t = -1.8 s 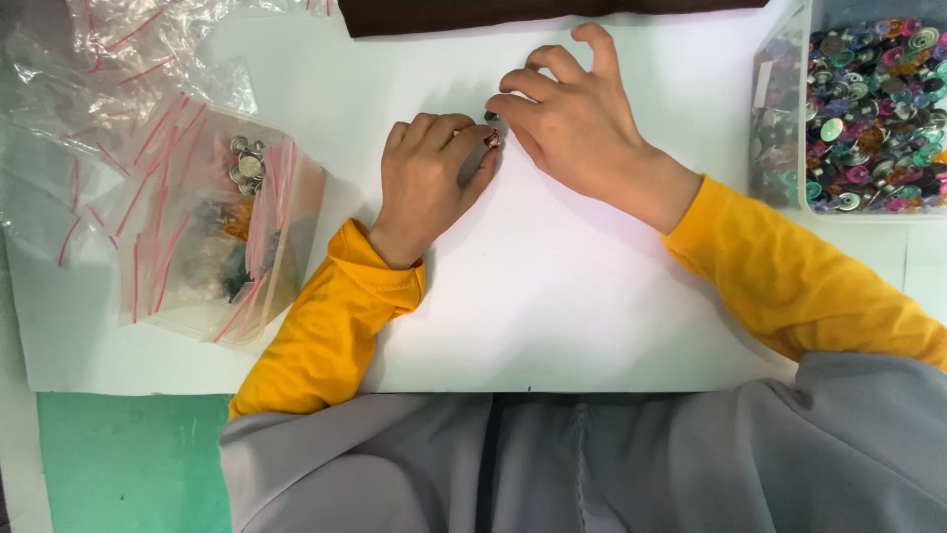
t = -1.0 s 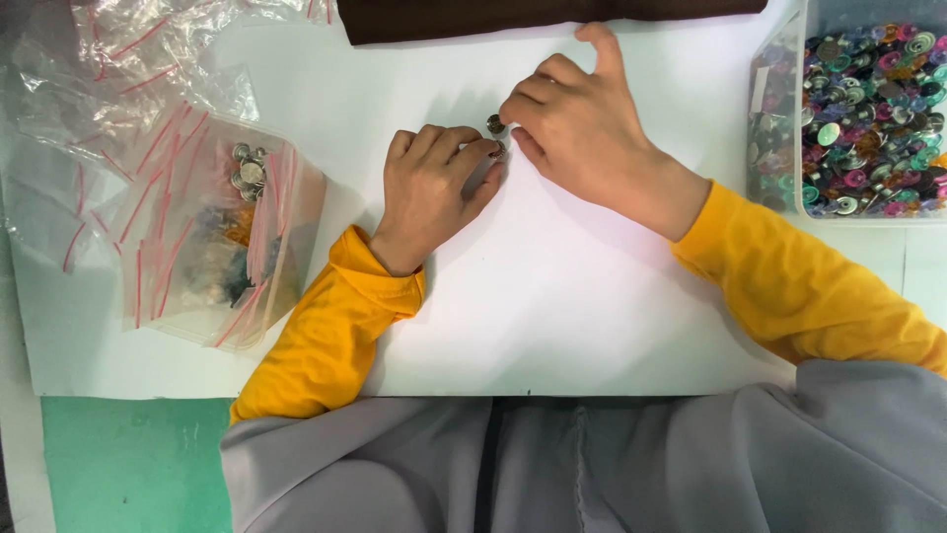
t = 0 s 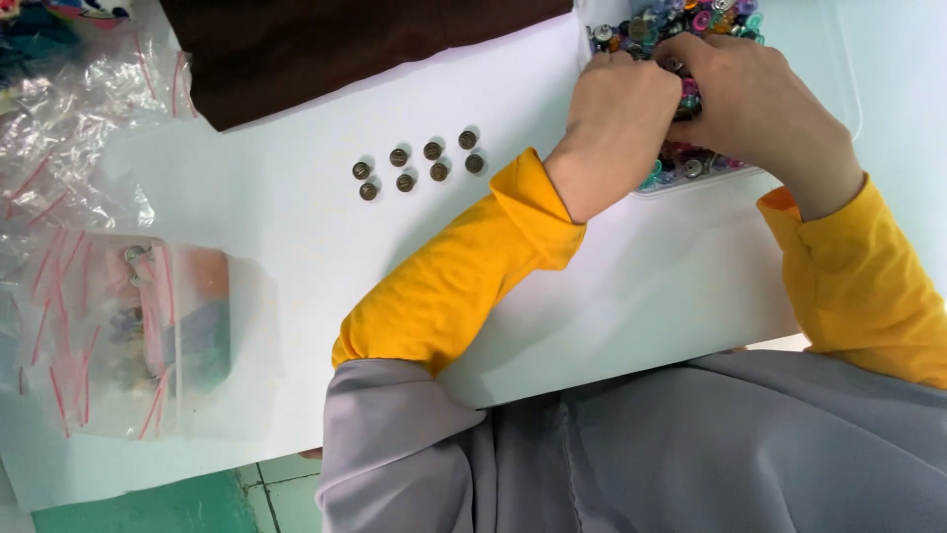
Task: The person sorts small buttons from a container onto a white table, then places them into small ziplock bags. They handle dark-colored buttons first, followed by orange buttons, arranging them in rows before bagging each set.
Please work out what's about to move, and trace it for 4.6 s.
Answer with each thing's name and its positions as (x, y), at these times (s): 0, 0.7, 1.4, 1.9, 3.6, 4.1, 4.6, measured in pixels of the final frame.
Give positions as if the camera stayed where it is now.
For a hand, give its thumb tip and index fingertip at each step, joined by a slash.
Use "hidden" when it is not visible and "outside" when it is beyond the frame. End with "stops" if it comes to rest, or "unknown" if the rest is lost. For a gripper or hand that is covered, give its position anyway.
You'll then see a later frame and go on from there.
dark round button: hidden hidden hidden hidden (435, 79) (304, 215) (308, 206)
dark round button: hidden hidden hidden hidden (563, 33) (309, 180) (322, 181)
left hand: (635, 120)/(646, 107) (610, 75)/(636, 76) (607, 96)/(620, 125) (620, 80)/(646, 86) (437, 76)/(446, 69) (309, 210)/(308, 197) (317, 203)/(304, 191)
right hand: (665, 129)/(662, 62) (687, 80)/(672, 58) (717, 66)/(689, 6) (692, 59)/(697, 23) (541, 50)/(538, 50) (322, 168)/(314, 175) (325, 159)/(330, 176)

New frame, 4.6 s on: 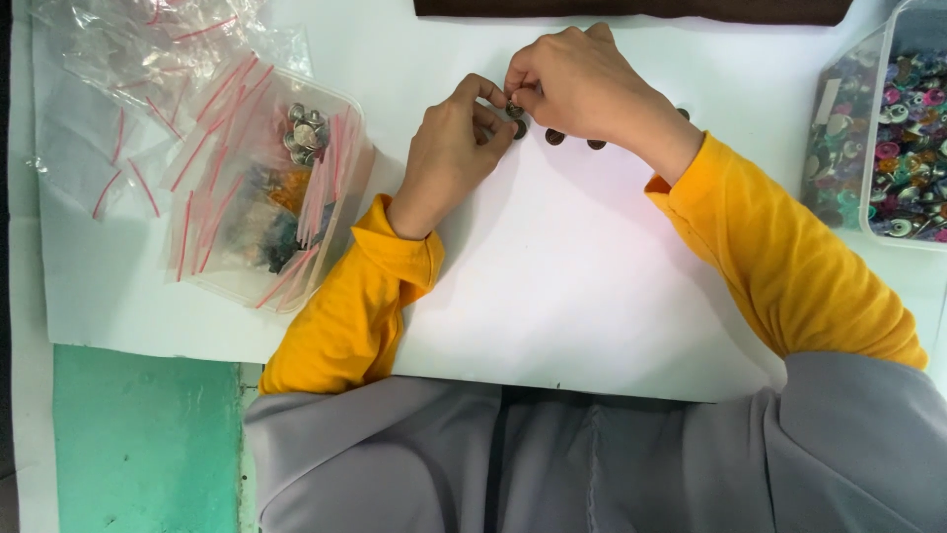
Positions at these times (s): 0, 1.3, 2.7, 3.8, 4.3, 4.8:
small clear ziplock bag: hidden hidden (520, 107) (493, 81) (442, 37) (501, 91)
dark round button: (518, 129) (523, 125) (523, 125) (523, 125) (533, 100) (549, 62)
dark round button: (515, 108) (512, 111) (512, 111) hidden hidden (539, 42)
left hand: (508, 129)/(500, 112) (419, 52)/(408, 1) (555, 122)/(516, 49) (521, 95)/(474, 27) (466, 60)/(422, 8) (535, 115)/(480, 34)
right hand: (528, 86)/(520, 107) (547, 76)/(544, 75) (545, 97)/(545, 79) (544, 44)/(503, 57) (540, 125)/(522, 140) (531, 76)/(532, 54)

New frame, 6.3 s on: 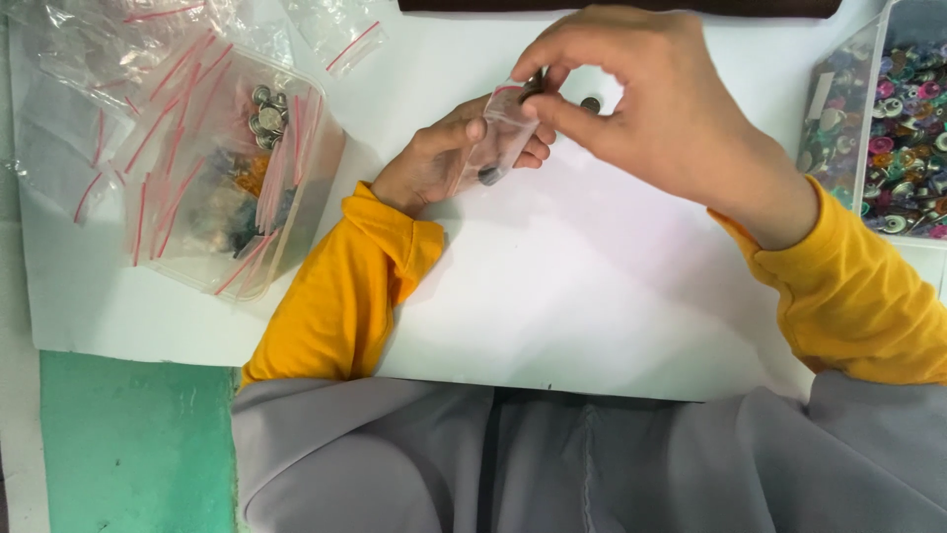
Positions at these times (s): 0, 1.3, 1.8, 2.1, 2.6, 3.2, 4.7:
small clear ziplock bag: (500, 136) (479, 101) (491, 121) (504, 148) (504, 145) (470, 101) (481, 102)
dark round button: (590, 107) (586, 110) (590, 41) (549, 103) hidden hidden hidden
dark round button: hidden (586, 138) (568, 51) (529, 115) hidden hidden hidden
left hand: (483, 125)/(541, 121) (437, 47)/(537, 61) (462, 64)/(551, 91) (489, 95)/(548, 140) (486, 92)/(554, 123) (426, 41)/(519, 50) (440, 42)/(531, 59)
right hand: (526, 96)/(521, 78) (589, 135)/(568, 106) (567, 59)/(575, 47) (533, 111)/(526, 94) (550, 83)/(548, 74) (517, 189)/(508, 168) (629, 130)/(619, 135)

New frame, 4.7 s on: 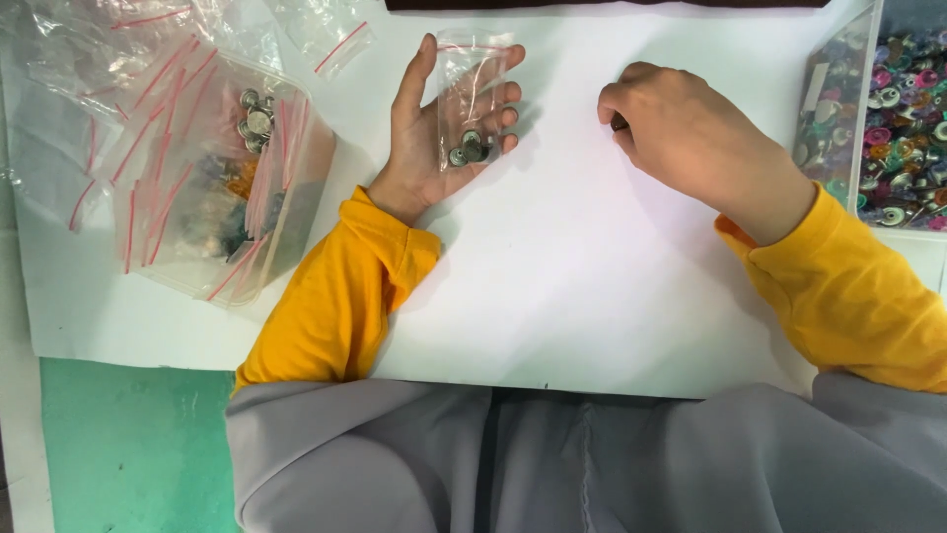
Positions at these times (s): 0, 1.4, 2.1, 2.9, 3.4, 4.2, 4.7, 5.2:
small clear ziplock bag: (472, 101) (466, 102) (504, 144) (566, 113) (564, 83) (554, 81) (573, 95) (580, 110)
left hand: (429, 40)/(522, 55) (425, 44)/(517, 53) (483, 113)/(544, 139) (517, 112)/(537, 66) (542, 129)/(535, 98) (547, 134)/(539, 107) stops
right hand: (625, 125)/(614, 130) (659, 134)/(649, 136) (510, 114)/(516, 93) (545, 136)/(542, 123) (571, 106)/(569, 101) (566, 119)/(557, 108) (563, 116)/(559, 109) (564, 124)/(563, 85)

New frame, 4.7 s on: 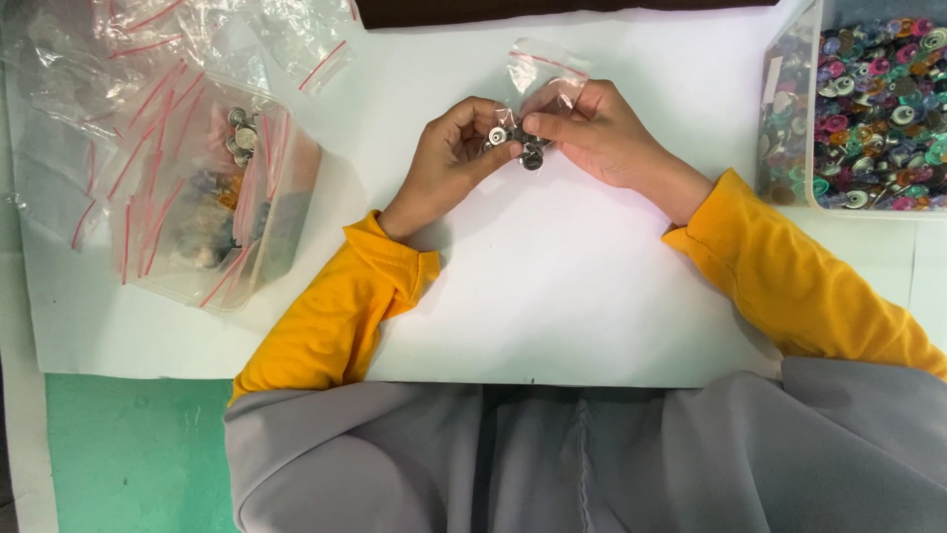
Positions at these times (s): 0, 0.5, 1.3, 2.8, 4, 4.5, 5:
small clear ziplock bag: (536, 104) (545, 117) (549, 120) (506, 132) (492, 107) (491, 109) (506, 94)
right hand: (528, 124)/(524, 117) (531, 131)/(528, 95) (533, 125)/(536, 106) (533, 129)/(527, 123) (528, 146)/(522, 125) (531, 137)/(522, 124) (531, 126)/(518, 122)

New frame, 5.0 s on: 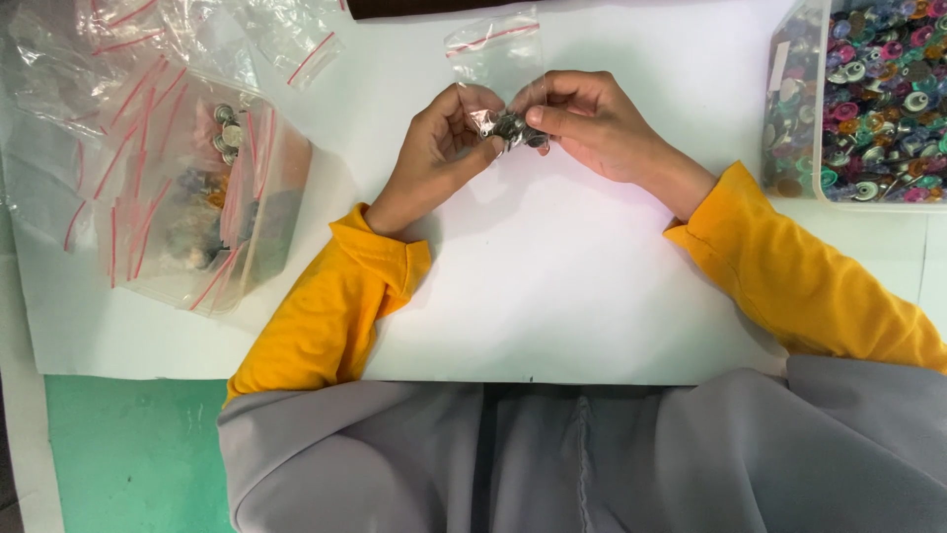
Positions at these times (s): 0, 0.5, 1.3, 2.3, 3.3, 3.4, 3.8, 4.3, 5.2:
small clear ziplock bag: (500, 83) (494, 96) (522, 139) (513, 144) (519, 166) (518, 169) (510, 172) (501, 158) (359, 76)
left hand: (503, 142)/(497, 114) (514, 149)/(505, 109) (507, 158)/(499, 159) (474, 102)/(465, 126) (512, 134)/(503, 150) (507, 131)/(507, 146) (498, 127)/(506, 144) (491, 130)/(469, 155) (327, 133)/(274, 133)
right hand: (527, 116)/(514, 112) (527, 114)/(513, 115) (537, 106)/(529, 99) (535, 106)/(557, 106) (518, 128)/(526, 124) (517, 131)/(525, 127) (518, 127)/(528, 130) (519, 147)/(512, 135) (380, 103)/(372, 94)

